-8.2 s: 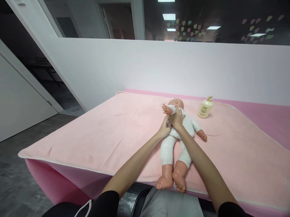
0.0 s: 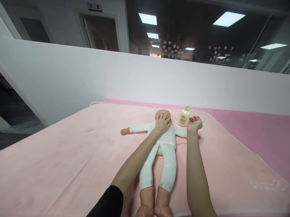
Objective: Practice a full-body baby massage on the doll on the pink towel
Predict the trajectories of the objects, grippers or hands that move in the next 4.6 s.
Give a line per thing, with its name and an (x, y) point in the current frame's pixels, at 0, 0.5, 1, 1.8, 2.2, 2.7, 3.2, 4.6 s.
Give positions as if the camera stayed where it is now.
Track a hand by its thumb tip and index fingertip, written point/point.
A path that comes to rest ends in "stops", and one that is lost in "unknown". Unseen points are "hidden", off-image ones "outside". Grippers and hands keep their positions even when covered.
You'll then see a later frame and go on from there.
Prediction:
left hand: (170, 123)/(173, 120) (161, 118)/(162, 117) (158, 115)/(160, 111) (158, 112)/(160, 110) (159, 113)/(159, 110) (162, 117)/(159, 111) (159, 121)/(157, 114) (159, 119)/(158, 115)
right hand: (196, 118)/(198, 117) (175, 115)/(175, 113) (165, 114)/(164, 114) (166, 114)/(165, 116) (166, 114)/(165, 119) (167, 114)/(165, 117) (164, 120)/(166, 115) (166, 120)/(165, 116)

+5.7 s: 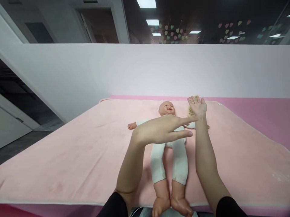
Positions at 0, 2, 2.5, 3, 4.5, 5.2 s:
right hand: (202, 98)/(197, 95) (177, 99)/(172, 86) unknown

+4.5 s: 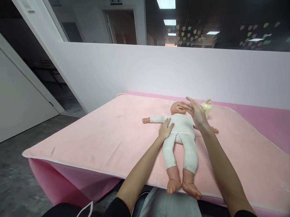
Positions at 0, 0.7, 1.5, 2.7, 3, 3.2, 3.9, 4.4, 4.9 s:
left hand: (173, 123)/(170, 119) (169, 125)/(170, 121) (170, 125)/(171, 121) (182, 136)/(188, 136) (183, 134)/(188, 132) (179, 128)/(181, 124) (168, 127)/(174, 121) (184, 133)/(187, 129) (171, 125)/(170, 119)
right hand: (190, 100)/(185, 97) (169, 128)/(170, 121) (176, 126)/(186, 120) (190, 126)/(190, 124) (190, 126)/(190, 123) (189, 126)/(190, 123) (177, 129)/(177, 122) (191, 125)/(189, 121) (174, 134)/(168, 131)

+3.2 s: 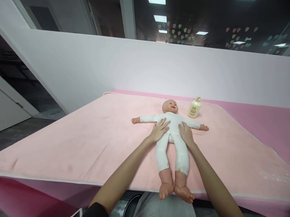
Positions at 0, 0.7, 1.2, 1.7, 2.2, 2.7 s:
left hand: (169, 128)/(172, 123) (159, 127)/(165, 120) (174, 132)/(178, 128) (162, 124)/(160, 119) (162, 124)/(162, 119) (167, 126)/(168, 122)
right hand: (180, 124)/(181, 121) (168, 128)/(168, 121) (182, 124)/(180, 120) (165, 133)/(159, 131) (174, 124)/(178, 119) (177, 124)/(181, 120)

